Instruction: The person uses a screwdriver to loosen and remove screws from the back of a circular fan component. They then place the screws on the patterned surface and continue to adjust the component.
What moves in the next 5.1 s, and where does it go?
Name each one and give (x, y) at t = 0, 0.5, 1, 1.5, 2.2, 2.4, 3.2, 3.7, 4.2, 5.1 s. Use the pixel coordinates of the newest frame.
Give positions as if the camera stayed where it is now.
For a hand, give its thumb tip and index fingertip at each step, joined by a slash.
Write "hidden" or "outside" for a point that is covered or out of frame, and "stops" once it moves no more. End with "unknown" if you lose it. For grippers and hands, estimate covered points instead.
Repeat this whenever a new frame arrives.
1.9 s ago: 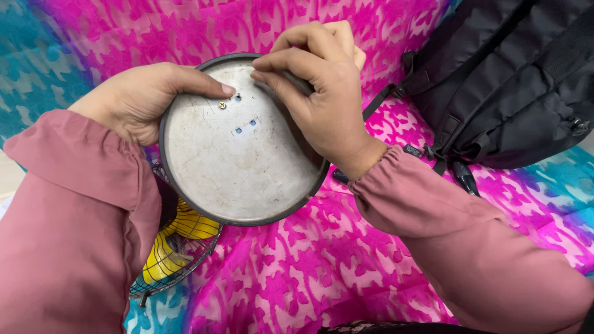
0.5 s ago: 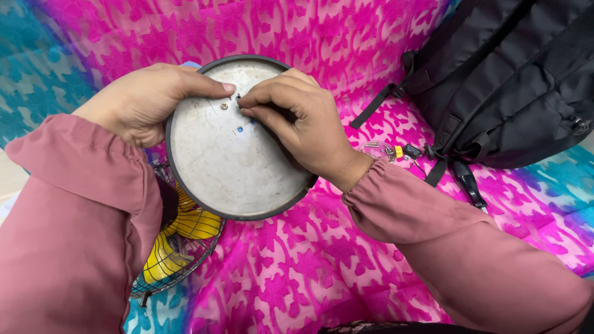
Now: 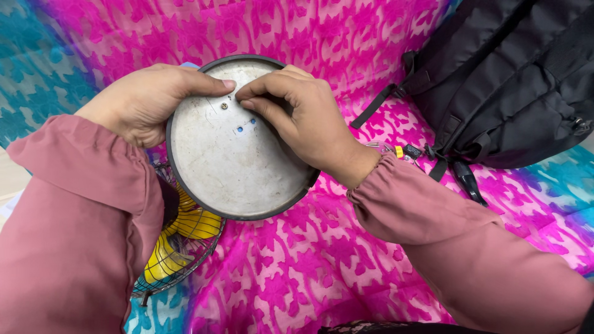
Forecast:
black-handled screwdriver: (342, 176) (342, 176) (342, 176) (342, 176) (342, 176) (342, 176) (351, 138) (409, 43) (367, 106) (345, 128)
small metal screw: (238, 100) (238, 99) (241, 102) (244, 105) (240, 108) (236, 107) (239, 110) (235, 109) (238, 100) (253, 104)
left hand: (227, 86)/(242, 95) (228, 88)/(241, 93) (234, 90)/(245, 96) (234, 96)/(242, 104) (233, 99)/(241, 103) (231, 98)/(239, 103) (231, 100)/(233, 102) (228, 99)/(232, 104) (231, 89)/(238, 101) (233, 92)/(238, 104)
right hand: (248, 103)/(244, 94) (245, 100)/(245, 92) (243, 100)/(249, 90) (250, 104)/(248, 100) (312, 64)/(303, 55) (359, 95)/(367, 92) (340, 140)/(356, 126) (415, 42)/(525, 6) (342, 99)/(444, 80) (311, 140)/(413, 124)

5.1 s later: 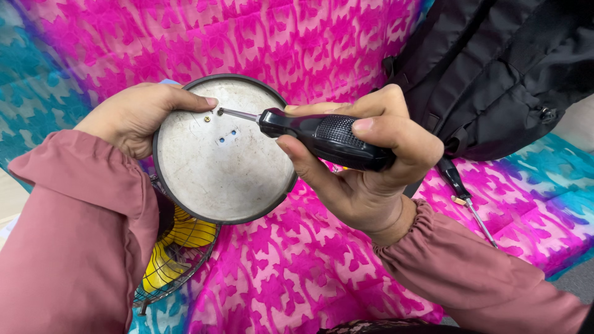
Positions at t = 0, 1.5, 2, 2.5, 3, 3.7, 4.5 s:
round metal fan base with black rim and blue bracket: (227, 149) (226, 147) (226, 150) (229, 144) (232, 138) (236, 137) (247, 142)
black-handled screwdriver: (299, 128) (289, 134) (288, 137) (270, 142) hidden (246, 74) (268, 89)
small metal screw: (220, 112) (218, 112) (219, 114) (218, 109) (222, 103) (213, 101) (224, 107)
small metal screw: (207, 119) (204, 117) (207, 119) (207, 117) (211, 112) (213, 111) (227, 119)
left hand: (212, 103)/(219, 114) (209, 102)/(218, 112) (210, 103)/(218, 114) (210, 101)/(219, 110) (211, 96)/(213, 105) (214, 98)/(208, 113) (229, 103)/(234, 112)
right hand: (281, 143)/(362, 121) (273, 153)/(340, 128) (274, 159)/(340, 135) (260, 172)/(309, 150) (291, 121)/(311, 103) (310, 111)/(305, 64) (329, 121)/(319, 85)

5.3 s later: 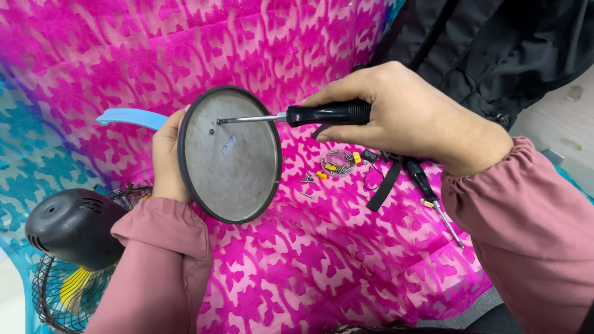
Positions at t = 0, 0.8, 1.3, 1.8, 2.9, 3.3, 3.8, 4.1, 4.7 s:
round metal fan base with black rim and blue bracket: (230, 155) (239, 157) (236, 151) (235, 153) (241, 142) (238, 143) (234, 144) (228, 142) (237, 143)
small metal screw: (219, 122) (227, 125) (220, 122) (216, 125) (221, 111) (219, 112) (217, 112) (212, 109) (224, 111)
small metal screw: (211, 132) (222, 135) (216, 132) (217, 133) (225, 117) (224, 119) (218, 117) (213, 112) (224, 116)
left hand: (189, 116)/(202, 111) (200, 118)/(216, 119) (193, 112)/(211, 117) (192, 113)/(209, 120) (219, 148)/(182, 130) (144, 124)/(216, 121) (204, 139)/(210, 124) (194, 135)/(202, 123) (210, 136)/(215, 119)
right hand: (324, 138)/(305, 100) (324, 102)/(317, 114) (328, 134)/(313, 107) (329, 137)/(314, 114) (322, 122)/(306, 103) (314, 124)/(293, 95) (315, 99)/(292, 109) (321, 139)/(303, 105) (336, 126)/(325, 116)

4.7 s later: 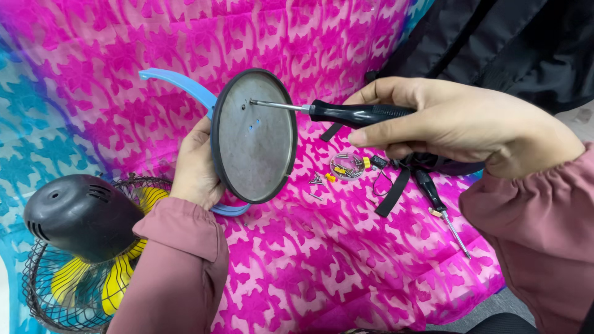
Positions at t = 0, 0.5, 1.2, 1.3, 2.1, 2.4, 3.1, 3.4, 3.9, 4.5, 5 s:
round metal fan base with black rim and blue bracket: (254, 135) (262, 141) (259, 139) (256, 143) (244, 147) (239, 147) (233, 145) stops
black-handled screwdriver: (332, 112) (346, 111) (335, 110) (333, 113) (320, 125) (348, 98) (302, 126) stops
small metal screw: (251, 102) (260, 108) (254, 106) (252, 109) (235, 113) (234, 112) (226, 108) (225, 109) (225, 109) (226, 112) (229, 113)
small metal screw: (243, 107) (254, 112) (247, 111) (244, 115) (228, 120) (225, 118) (216, 114) stops
left hand: (228, 126)/(233, 109) (232, 123)/(212, 100) (163, 98)/(229, 102) (152, 100)/(225, 102) (214, 141)/(224, 101) (208, 133)/(221, 104) (190, 130)/(209, 108) (188, 130)/(209, 110) (188, 132)/(209, 111) (189, 133)/(212, 109) (191, 137)/(213, 114)
right hand: (366, 127)/(353, 116) (387, 82)/(366, 111) (352, 116)/(341, 104) (358, 103)/(346, 104) (331, 117)/(308, 110) (352, 113)/(347, 101) (316, 144)/(300, 114) (307, 143)/(295, 113) (313, 140)/(296, 111) (309, 139)/(295, 118) (332, 149)/(306, 114)

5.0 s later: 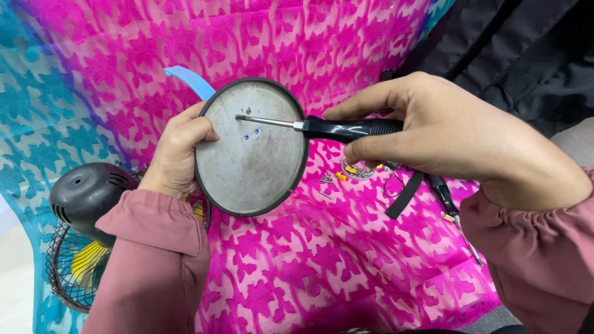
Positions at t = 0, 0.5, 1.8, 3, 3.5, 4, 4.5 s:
black-handled screwdriver: (322, 128) (327, 131) (329, 138) (321, 118) (316, 119) stops
small metal screw: (249, 111) (255, 112) (251, 115) (244, 110) stops
left hand: (210, 133)/(232, 111) (221, 132)/(240, 117) (217, 139)/(236, 111) (210, 135)/(227, 103) (204, 136)/(222, 103) (207, 138)/(225, 108) (208, 137)/(226, 109)
right hand: (352, 154)/(327, 117) (346, 122)/(331, 123) (344, 119)/(334, 142) (358, 90)/(339, 109) (346, 131)/(330, 115) (352, 126)/(348, 121) (354, 136)/(332, 113)

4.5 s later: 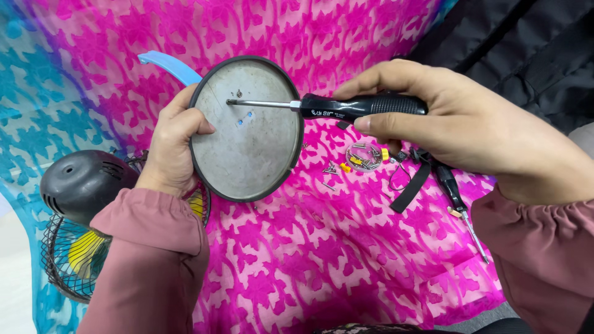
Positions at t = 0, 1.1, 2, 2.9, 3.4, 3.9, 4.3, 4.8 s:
round metal fan base with black rim and blue bracket: (246, 128) (254, 134) (264, 126) (260, 127) (259, 140) (249, 133) stops
black-handled screwdriver: (324, 108) (332, 115) (341, 114) (341, 123) (328, 137) (340, 104) stops
small metal screw: (239, 94) (249, 98) (257, 94) (253, 95) (254, 111) (242, 101) stops
small metal screw: (228, 102) (237, 106) (246, 104) (244, 104) (246, 121) (235, 111) stops
left hand: (204, 123)/(223, 93) (213, 127)/(232, 95) (245, 120)/(243, 92) (238, 119)/(243, 96) (237, 138)/(240, 110) (223, 130)/(228, 102) stops
right hand: (363, 124)/(338, 97) (361, 101)/(352, 115) (364, 140)/(344, 102) (381, 141)/(358, 119) (345, 132)/(336, 112) (375, 88)/(373, 80) (380, 90)/(378, 81) (372, 88)/(370, 80)

